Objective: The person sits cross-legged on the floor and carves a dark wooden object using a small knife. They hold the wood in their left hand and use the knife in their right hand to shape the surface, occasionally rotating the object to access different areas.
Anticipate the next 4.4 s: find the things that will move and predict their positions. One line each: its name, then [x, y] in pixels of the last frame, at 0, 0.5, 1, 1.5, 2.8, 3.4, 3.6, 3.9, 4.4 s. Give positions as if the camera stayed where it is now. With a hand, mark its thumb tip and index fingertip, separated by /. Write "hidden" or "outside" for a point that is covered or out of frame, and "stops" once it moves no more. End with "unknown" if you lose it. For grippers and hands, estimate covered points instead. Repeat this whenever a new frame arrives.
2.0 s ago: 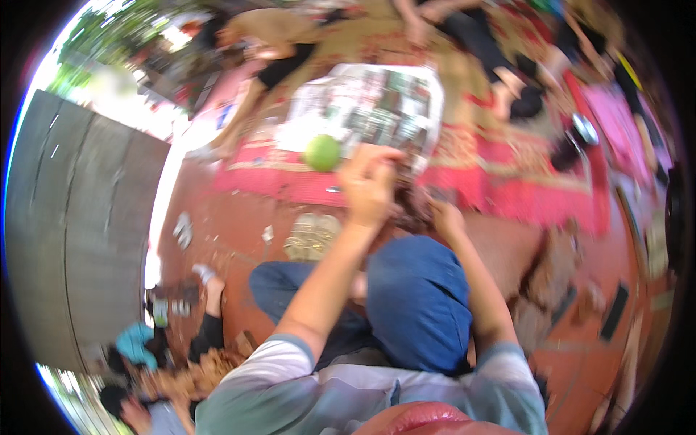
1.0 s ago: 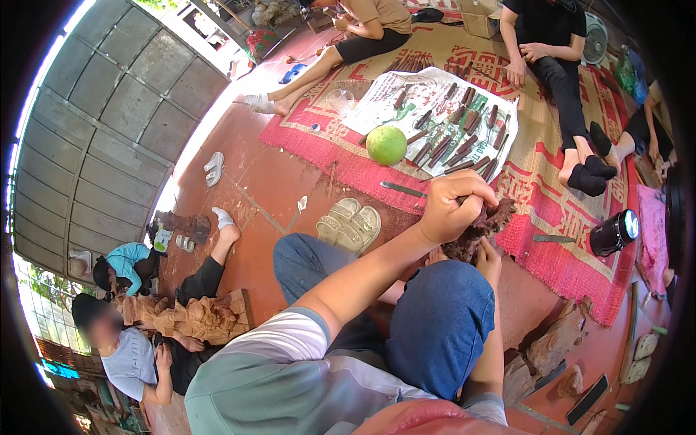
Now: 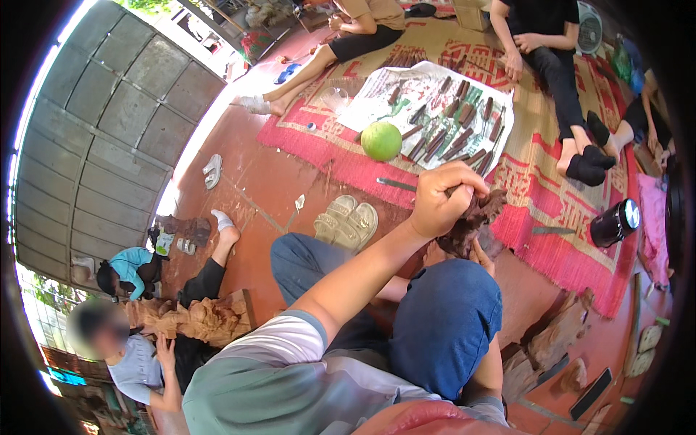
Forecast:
small carving knife: hidden [469, 235] [475, 215] [477, 222] [474, 229] [467, 233] [472, 225] [474, 225] [474, 219]
left hand: [470, 188]/[483, 190] [451, 172]/[463, 167] [432, 165]/[449, 161] [437, 163]/[452, 158] [439, 162]/[454, 159] [438, 161]/[453, 158] [434, 162]/[445, 159] [456, 175]/[466, 175] [456, 175]/[468, 176]
right hand: [475, 247]/[478, 234] [470, 243]/[472, 229] [471, 238]/[472, 219] [472, 240]/[473, 228] [465, 250]/[468, 235] [464, 247]/[466, 235] [464, 244]/[464, 237] [469, 240]/[472, 228] [469, 237]/[473, 225]

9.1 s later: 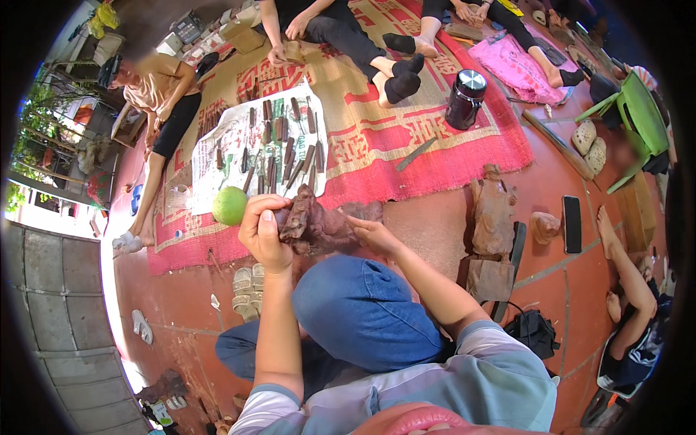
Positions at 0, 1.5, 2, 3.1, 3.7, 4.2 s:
dark wooden carved figure: [321, 225] [321, 225] [323, 219] [331, 223] [341, 221] [341, 222]
small carving knife: [346, 217] [340, 208] [338, 205] [405, 240] [411, 245] [401, 218]
left hand: [270, 212]/[282, 203] [265, 210]/[277, 200] [251, 216]/[265, 201] [274, 190]/[267, 181] [283, 174]/[290, 159] [281, 171]/[291, 157]
right hand: [355, 227]/[346, 215] [346, 221]/[337, 209] [347, 227]/[340, 209] [414, 249]/[408, 241] [417, 262]/[417, 246] [407, 230]/[403, 224]

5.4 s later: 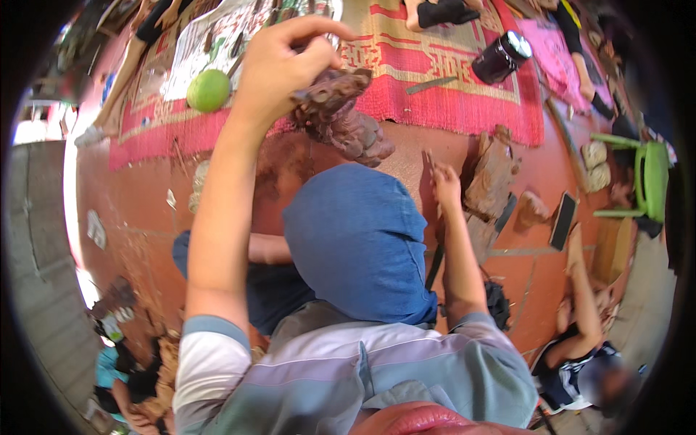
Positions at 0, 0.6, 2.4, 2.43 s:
dark wooden carved figure: [340, 117] [342, 106] [322, 107] [321, 106]
small carving knife: [430, 161] [358, 108] stops
left hand: [329, 40]/[351, 34] [313, 39]/[332, 31] [277, 44]/[278, 27] [280, 45]/[281, 27]
right hand: [434, 170]/[434, 166] [367, 123]/[364, 114] [369, 128]/[371, 123] [365, 120]/[367, 117]

